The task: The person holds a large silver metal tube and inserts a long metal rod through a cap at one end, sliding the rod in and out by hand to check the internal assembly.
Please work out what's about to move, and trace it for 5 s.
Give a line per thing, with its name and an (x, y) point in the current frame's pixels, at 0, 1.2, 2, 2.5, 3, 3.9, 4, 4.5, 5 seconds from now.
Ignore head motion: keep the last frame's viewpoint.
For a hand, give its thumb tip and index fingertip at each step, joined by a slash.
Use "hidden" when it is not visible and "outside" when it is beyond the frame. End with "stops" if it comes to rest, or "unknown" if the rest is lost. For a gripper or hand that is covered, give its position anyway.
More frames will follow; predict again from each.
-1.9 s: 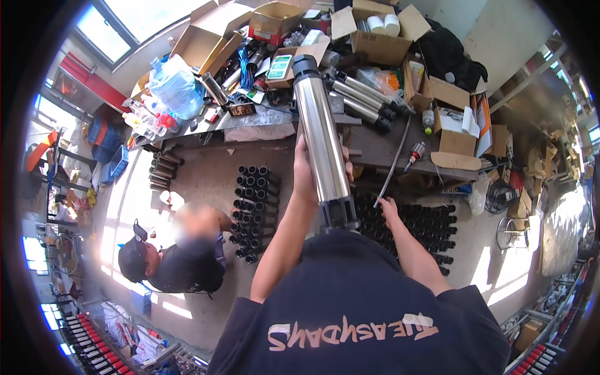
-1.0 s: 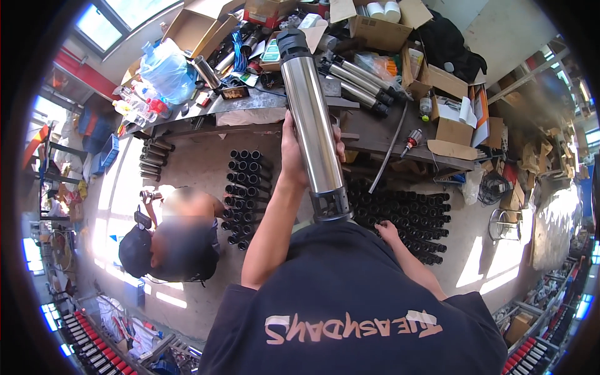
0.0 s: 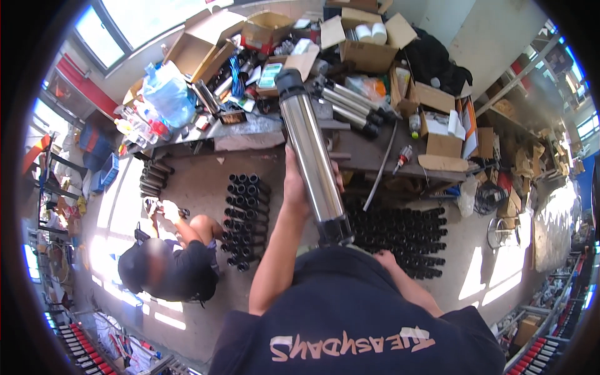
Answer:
silver metal tube with black end caps: (312, 157) (325, 225) (318, 226) hidden hidden hidden hidden hidden hidden
silver metal tube with black end caps: hidden (233, 250) (250, 266) (258, 265) (247, 132) (326, 104) (327, 97) (323, 105) (312, 109)
long metal rod: (383, 166) (383, 166) (383, 166) (383, 166) (392, 151) (377, 166) (378, 158) (413, 113) (333, 103)
left hand: (286, 149)/(327, 151) (325, 261)/(315, 236) (249, 269)/(249, 275) (235, 277)/(222, 280) (274, 142)/(258, 121) (338, 110)/(331, 88) (351, 100)/(330, 84) (338, 107)/(335, 92) (301, 136)/(285, 126)
right hand: (373, 255)/(376, 255) (320, 194)/(324, 184) (321, 229)/(332, 224) (363, 229)/(369, 233) (379, 190)/(374, 203) (385, 246)/(385, 255) (392, 241)/(393, 250) (470, 168)/(480, 175) (372, 193)/(387, 212)

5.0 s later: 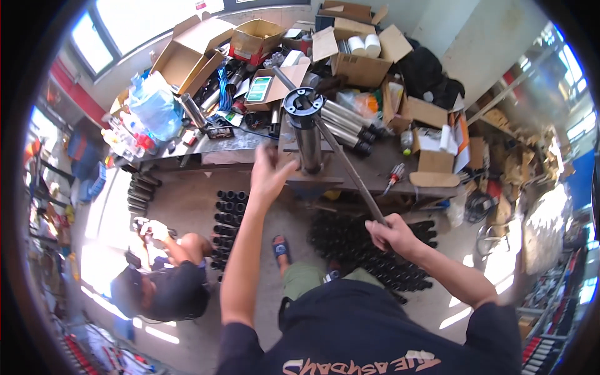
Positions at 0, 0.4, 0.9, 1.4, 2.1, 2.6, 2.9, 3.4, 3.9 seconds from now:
silver metal tube with black end caps: (307, 136) (307, 136) (307, 136) (307, 136) (307, 136) (307, 136) (307, 136) (307, 126) (323, 156)
long metal rod: (337, 150) (267, 135) (334, 99) (241, 111) (317, 92) (312, 98) (312, 96) (326, 100) (393, 190)
left hand: (292, 162)/(275, 151) (227, 216)/(198, 206) (238, 110)/(227, 117) (322, 51)/(331, 26) (261, 131)/(247, 131) (259, 95)/(246, 102) (257, 98)/(251, 105) (298, 119)/(315, 123) (299, 155)/(339, 152)
right hand: (368, 227)/(382, 244) (207, 192)/(220, 192) (390, 110)/(403, 109) (201, 175)/(198, 186) (369, 67)/(376, 65) (412, 107)/(423, 115) (415, 111)/(427, 115) (427, 137)/(430, 136) (392, 248)/(394, 259)

